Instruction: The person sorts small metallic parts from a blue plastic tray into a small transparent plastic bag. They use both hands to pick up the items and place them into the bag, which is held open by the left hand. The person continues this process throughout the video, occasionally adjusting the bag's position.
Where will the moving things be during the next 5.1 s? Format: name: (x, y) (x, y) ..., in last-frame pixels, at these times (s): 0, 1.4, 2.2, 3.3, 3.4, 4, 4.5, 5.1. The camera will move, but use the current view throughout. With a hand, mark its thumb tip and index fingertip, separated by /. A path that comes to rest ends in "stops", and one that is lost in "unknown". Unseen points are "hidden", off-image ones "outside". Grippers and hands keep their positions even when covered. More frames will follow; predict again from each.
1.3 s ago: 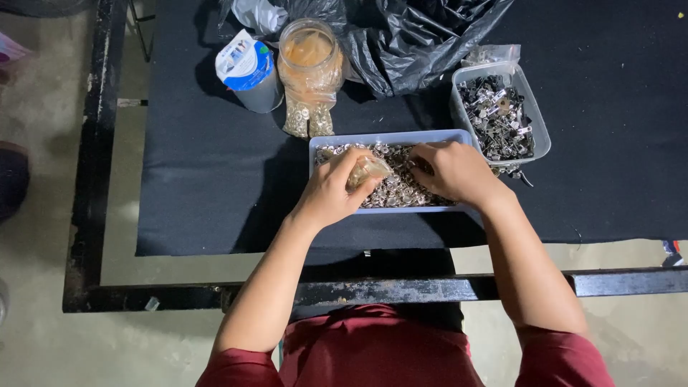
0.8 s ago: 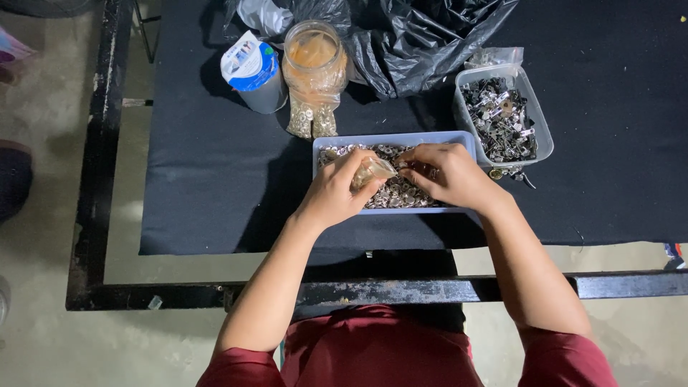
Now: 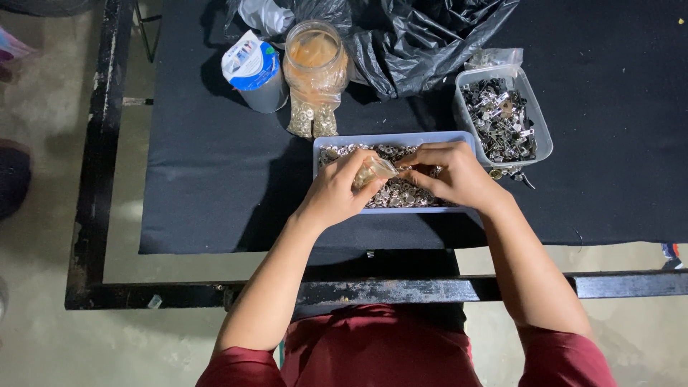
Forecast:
small transparent plastic bag: (373, 171) (366, 182) (371, 192) (370, 194) (371, 194) (366, 174) (374, 177) (368, 165)
left hand: (382, 179)/(378, 158) (383, 183)/(383, 172) (390, 203)/(381, 184) (389, 204)/(387, 185) (388, 207)/(388, 186) (382, 181)/(374, 164) (379, 189)/(389, 153) (377, 175)/(380, 145)
right hand: (404, 172)/(401, 169) (384, 175)/(382, 167) (386, 194)/(380, 191) (392, 194)/(386, 190) (392, 194)/(385, 189) (402, 160)/(399, 150) (386, 172)/(387, 171) (396, 176)/(394, 155)

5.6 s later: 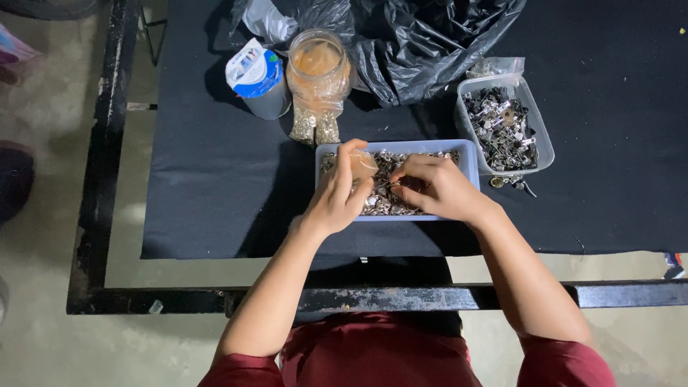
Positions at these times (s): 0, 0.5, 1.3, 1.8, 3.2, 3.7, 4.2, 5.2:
small transparent plastic bag: (362, 166) (359, 160) (367, 173) (354, 163) (363, 169) (373, 181) (374, 180) (362, 169)
left hand: (366, 177)/(366, 147) (374, 167)/(359, 143) (380, 181)/(371, 166) (375, 167)/(360, 153) (381, 174)/(371, 161) (387, 186)/(382, 170) (387, 187)/(383, 170) (380, 172)/(375, 157)
right hand: (394, 190)/(391, 181) (404, 177)/(391, 174) (415, 164)/(406, 164) (386, 205)/(380, 192) (404, 172)/(400, 171) (389, 178)/(392, 178) (399, 171)/(394, 173) (402, 178)/(396, 173)

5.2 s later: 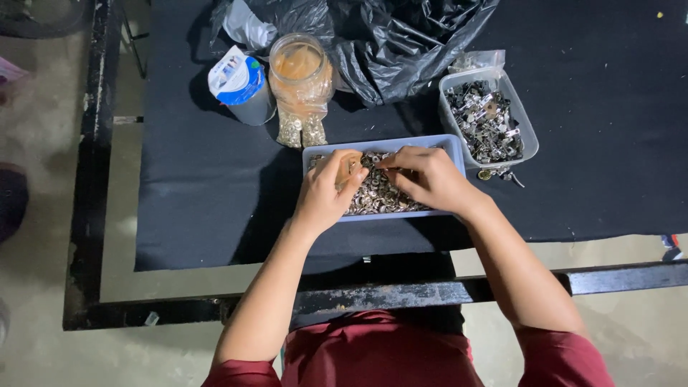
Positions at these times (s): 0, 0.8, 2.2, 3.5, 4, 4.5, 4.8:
right hand: (388, 176)/(381, 171) (395, 183)/(392, 179) (387, 164)/(385, 160) (395, 175)/(391, 163) (386, 186)/(384, 169) (385, 186)/(379, 178) (387, 180)/(382, 176)

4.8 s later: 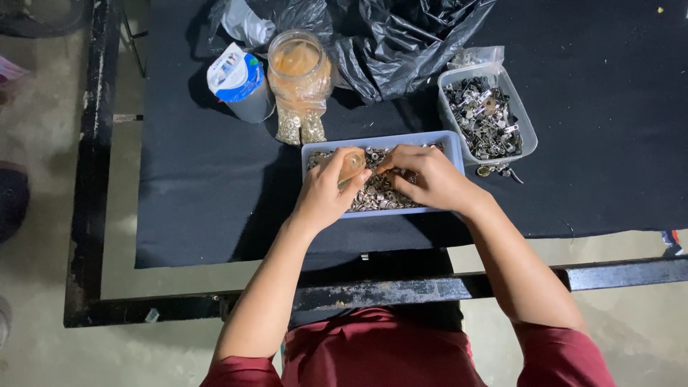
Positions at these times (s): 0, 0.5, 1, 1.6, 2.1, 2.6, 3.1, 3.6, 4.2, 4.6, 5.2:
small transparent plastic bag: (351, 166) (351, 166) (354, 171) (357, 173) (330, 166) (332, 165) (331, 166) (338, 168) (357, 174) stops
left hand: (367, 173)/(362, 155) (368, 173)/(363, 155) (368, 175)/(364, 156) (366, 180)/(364, 165) (349, 158)/(341, 148) (346, 154)/(335, 149) (346, 152)/(334, 147) (357, 158)/(342, 149) (366, 183)/(365, 150) (371, 176)/(366, 149) (371, 168)/(365, 162)
right hand: (386, 177)/(380, 173) (388, 177)/(381, 176) (383, 164)/(383, 161) (386, 166)/(373, 164) (391, 174)/(377, 167) (374, 174)/(364, 169) (357, 177)/(350, 172) (365, 175)/(354, 176) (369, 173)/(367, 170) (376, 164)/(374, 165) (375, 194)/(372, 161)

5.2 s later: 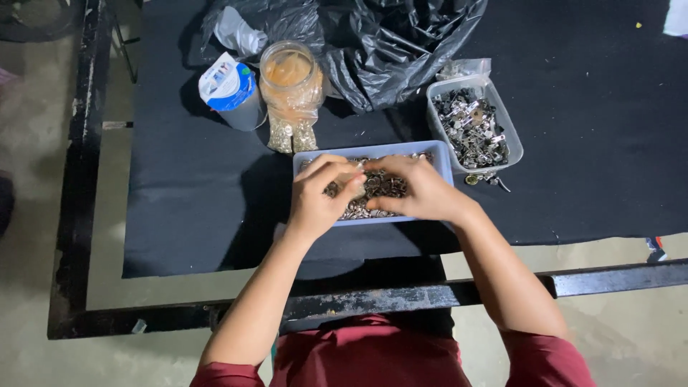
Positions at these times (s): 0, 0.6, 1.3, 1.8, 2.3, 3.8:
small transparent plastic bag: (349, 181) (449, 156) (429, 152) (392, 170) (392, 166) (398, 166)
left hand: (363, 178)/(357, 172) (421, 182)/(428, 172) (403, 186)/(403, 178) (365, 186)/(371, 178) (367, 185)/(372, 180) (375, 181)/(390, 145)
right hand: (368, 203)/(364, 171) (442, 171)/(432, 147) (413, 162)/(417, 152) (390, 184)/(394, 175) (392, 181)/(396, 172) (374, 179)/(389, 185)

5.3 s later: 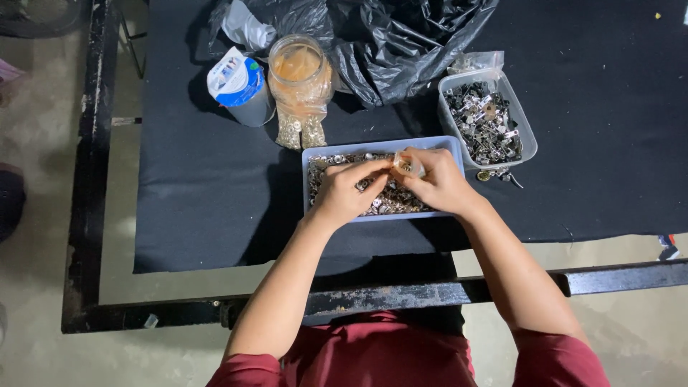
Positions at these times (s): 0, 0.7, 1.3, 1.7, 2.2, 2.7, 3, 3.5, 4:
small transparent plastic bag: (407, 166) (399, 163) (406, 158) (439, 137) (424, 134) (403, 147) (390, 166) (393, 165) (468, 133)
left hand: (387, 173)/(395, 161) (358, 147)/(357, 146) (363, 150)/(371, 143) (379, 179)/(383, 163) (372, 177)/(380, 168) (367, 157)/(377, 144) (369, 153)/(349, 130) (380, 160)/(383, 150) (414, 187)/(415, 186)
right hand: (397, 177)/(405, 179) (388, 185)/(388, 151) (389, 167)/(392, 154) (413, 137)/(434, 124) (415, 141)/(420, 115) (392, 163)/(400, 132) (379, 180)/(380, 158) (382, 177)/(387, 158) (471, 123)/(455, 121)

